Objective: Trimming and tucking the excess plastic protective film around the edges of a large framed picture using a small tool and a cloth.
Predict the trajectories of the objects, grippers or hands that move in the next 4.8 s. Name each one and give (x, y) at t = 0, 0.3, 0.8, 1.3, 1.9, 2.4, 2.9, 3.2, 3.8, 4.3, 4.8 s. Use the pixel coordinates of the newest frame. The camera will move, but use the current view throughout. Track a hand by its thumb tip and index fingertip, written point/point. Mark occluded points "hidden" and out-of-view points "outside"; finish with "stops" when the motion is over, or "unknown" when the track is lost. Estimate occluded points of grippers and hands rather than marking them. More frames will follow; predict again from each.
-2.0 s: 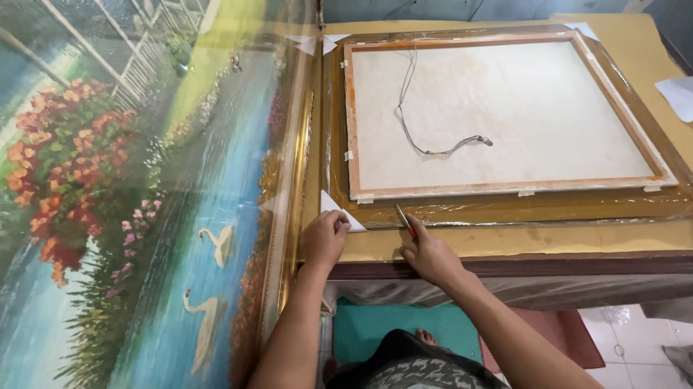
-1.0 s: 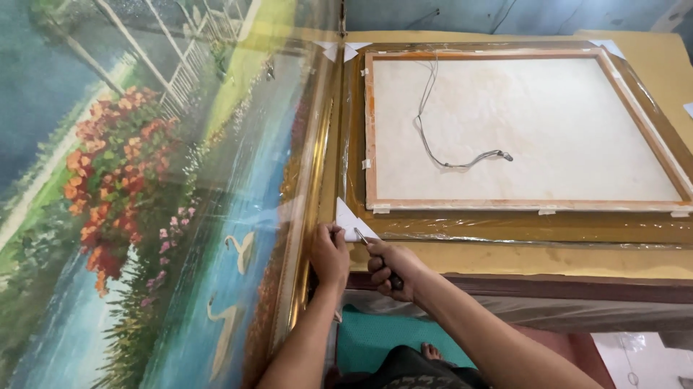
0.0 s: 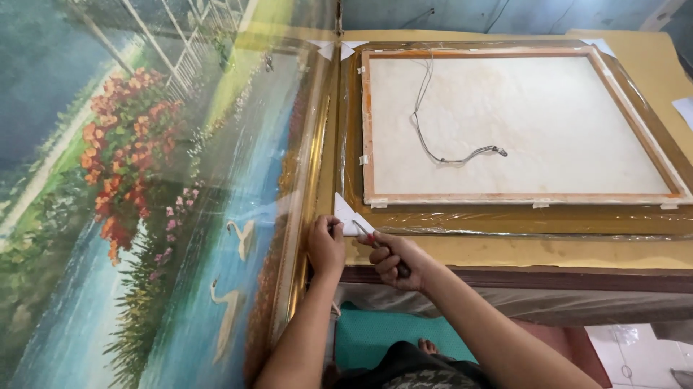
red-handled screwdriver: (376, 242) (402, 224) (399, 220) (398, 216) (400, 217) (418, 223) (509, 189) (555, 174) outside outside outside
left hand: (339, 223)/(336, 224) (350, 222)/(351, 221) (344, 224)/(345, 224) (347, 222)/(347, 222) (345, 225)/(344, 224) (374, 226)/(372, 227) (472, 208)/(472, 206) (531, 181)/(528, 175) (639, 163)/(657, 194) (689, 194)/outside (677, 191)/(680, 198)
right hand: (372, 231)/(370, 241) (394, 233)/(394, 228) (393, 227)/(399, 224) (392, 223)/(398, 225) (394, 222)/(399, 226) (412, 234)/(413, 236) (488, 199)/(497, 198) (537, 174)/(541, 175) outside outside outside

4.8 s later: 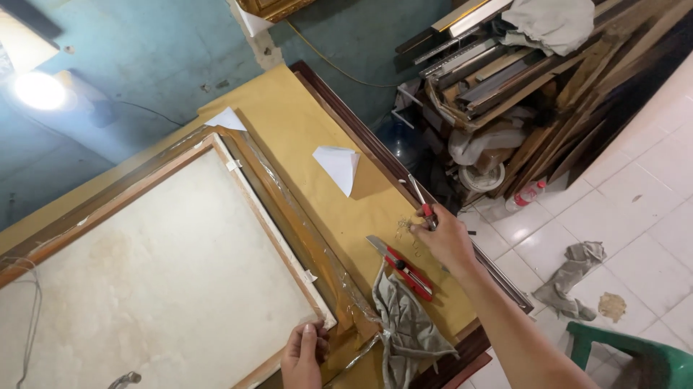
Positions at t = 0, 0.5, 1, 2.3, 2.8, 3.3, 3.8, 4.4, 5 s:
red-handled screwdriver: (427, 211) (324, 257) outside outside outside outside outside outside outside
left hand: (309, 327)/(323, 324) outside outside outside outside outside outside outside outside
right hand: (409, 229)/(418, 220) (315, 274)/(321, 268) outside outside outside outside outside outside outside

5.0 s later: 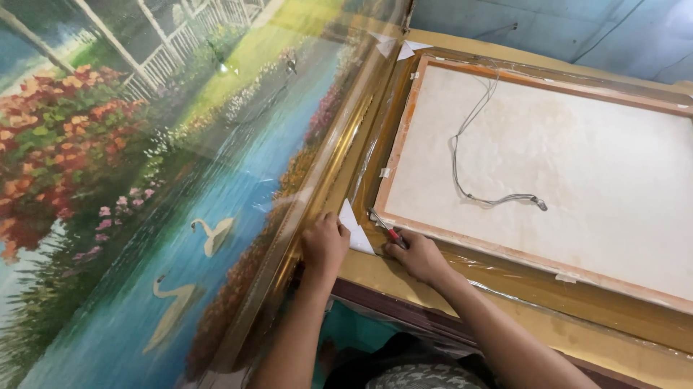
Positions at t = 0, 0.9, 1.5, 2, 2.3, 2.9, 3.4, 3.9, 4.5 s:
red-handled screwdriver: (393, 234) (391, 235) (391, 236) (391, 235) (391, 235) (364, 237) (364, 234) (358, 230) (379, 233)
left hand: (338, 230)/(336, 231) (348, 235)/(344, 235) (341, 231)/(337, 229) (339, 229)/(338, 232) (343, 234)/(342, 236) (347, 259)/(344, 255) (353, 258)/(346, 249) (349, 262)/(344, 245) (329, 227)/(328, 221)
right hand: (383, 249)/(392, 251) (382, 250)/(393, 252) (385, 248)/(394, 250) (383, 248)/(393, 252) (382, 248)/(395, 254) (369, 242)/(363, 234) (370, 239)/(362, 231) (363, 239)/(358, 233) (380, 240)/(377, 228)

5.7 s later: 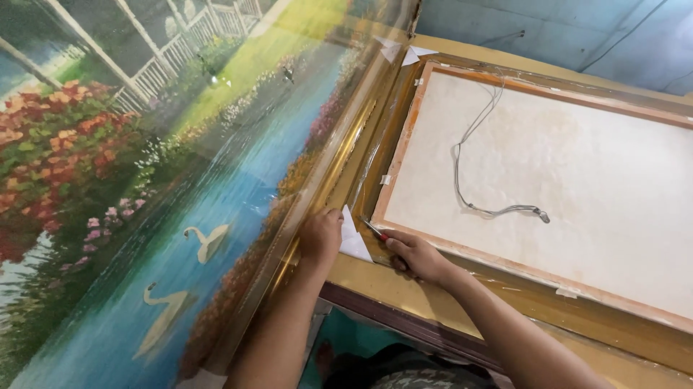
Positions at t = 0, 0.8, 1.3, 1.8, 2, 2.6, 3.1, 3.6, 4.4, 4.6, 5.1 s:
red-handled screwdriver: (383, 237) (385, 237) (385, 235) (478, 222) (516, 228) (586, 263) outside outside outside outside outside
left hand: (341, 220)/(340, 220) (339, 221)/(337, 224) (351, 213)/(349, 213) (444, 248)/(445, 246) (490, 256)/(494, 255) (582, 292)/(570, 282) outside/(682, 326) outside outside outside outside
right hand: (388, 242)/(380, 236) (390, 242)/(380, 237) (393, 240)/(382, 234) (463, 248)/(463, 228) (498, 260)/(495, 231) (569, 289)/(558, 264) outside/(690, 329) outside outside outside outside

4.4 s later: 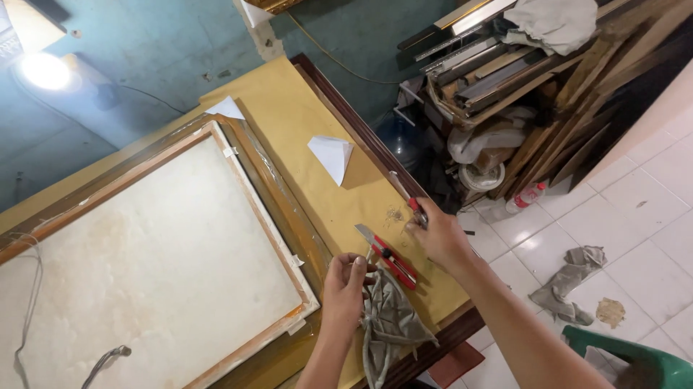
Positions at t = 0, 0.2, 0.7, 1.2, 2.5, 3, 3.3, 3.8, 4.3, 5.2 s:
red-handled screwdriver: (413, 204) (407, 204) (396, 199) (314, 239) outside outside outside outside (223, 325) (331, 275)
white paper corner protector: hidden hidden hidden hidden outside outside outside outside (190, 346) (257, 307)
grey cloth rag: (390, 321) (390, 321) (390, 321) (390, 321) (390, 321) (390, 321) (390, 321) (390, 321) (390, 321) (378, 337)
left hand: (360, 257)/(365, 262) (338, 270)/(344, 271) (314, 289)/(320, 288) (209, 337)/(269, 342) outside outside outside outside (142, 362)/(169, 354) (217, 330)/(234, 313)
right hand: (408, 225)/(416, 203) (404, 225)/(409, 202) (390, 206)/(394, 212) (316, 247)/(314, 248) outside outside outside outside (221, 324)/(231, 325) (374, 312)/(370, 282)

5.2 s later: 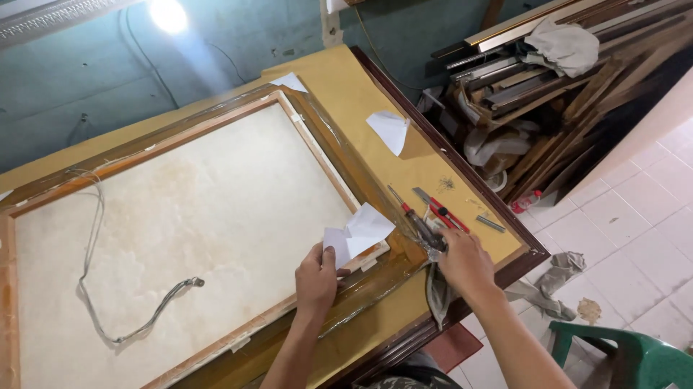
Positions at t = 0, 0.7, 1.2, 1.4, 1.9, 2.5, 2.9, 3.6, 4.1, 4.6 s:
white paper corner protector: (357, 234) (398, 234) (350, 246) (307, 217) (367, 244) (366, 228) (357, 258) (374, 243) (423, 210) (427, 147)
grey cloth rag: (439, 283) (365, 239) (389, 213) (396, 209) (373, 218) (347, 237) (350, 214) (408, 258) (428, 265) (428, 265)
left hand: (328, 248)/(330, 242) (351, 261)/(354, 274) (320, 264)/(330, 274) (291, 250)/(279, 218) (371, 292)/(377, 257) (379, 323)/(365, 283) (380, 329)/(365, 288) (368, 260)/(353, 257) (405, 232)/(406, 235) (388, 207)/(377, 194)
right hand: (445, 255)/(437, 232) (362, 272)/(348, 249) (391, 231)/(387, 216) (397, 217)/(394, 212) (381, 244)/(373, 226) (350, 260)/(350, 233) (350, 228)/(358, 206) (420, 279)/(423, 260) (466, 212)/(434, 219) (459, 162)/(456, 161)

